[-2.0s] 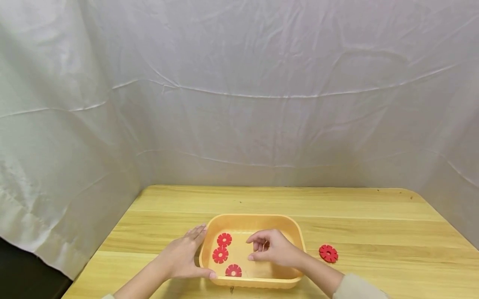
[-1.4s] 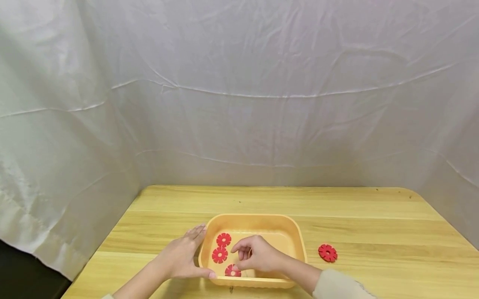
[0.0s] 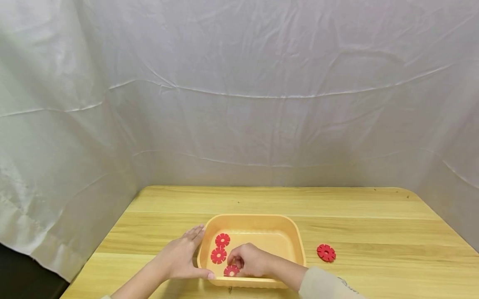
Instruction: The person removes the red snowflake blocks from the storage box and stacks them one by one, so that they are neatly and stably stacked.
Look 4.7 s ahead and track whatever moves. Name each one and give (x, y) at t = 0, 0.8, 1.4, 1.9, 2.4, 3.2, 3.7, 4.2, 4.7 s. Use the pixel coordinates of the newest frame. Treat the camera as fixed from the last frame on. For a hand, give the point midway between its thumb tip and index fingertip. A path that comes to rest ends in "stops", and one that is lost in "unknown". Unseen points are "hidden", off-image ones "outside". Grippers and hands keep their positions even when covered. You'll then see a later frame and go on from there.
red snowflake block: (231, 272) (231, 272) (231, 268) (231, 270) (231, 267) (234, 252) (240, 248) (246, 241) (257, 237)
right hand: (233, 273) (235, 272) (235, 269) (235, 270) (236, 267) (239, 254) (245, 250) (251, 243) (261, 239)

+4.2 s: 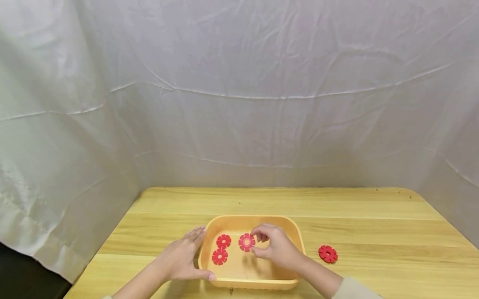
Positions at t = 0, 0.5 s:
red snowflake block: (247, 243) (258, 238)
right hand: (252, 244) (262, 240)

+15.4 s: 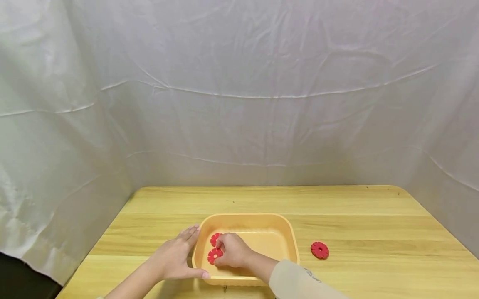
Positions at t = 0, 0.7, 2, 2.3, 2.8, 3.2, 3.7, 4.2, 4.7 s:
red snowflake block: hidden (217, 250) (226, 243) (230, 238) (236, 232) (243, 231) (251, 230) (259, 229) (265, 229)

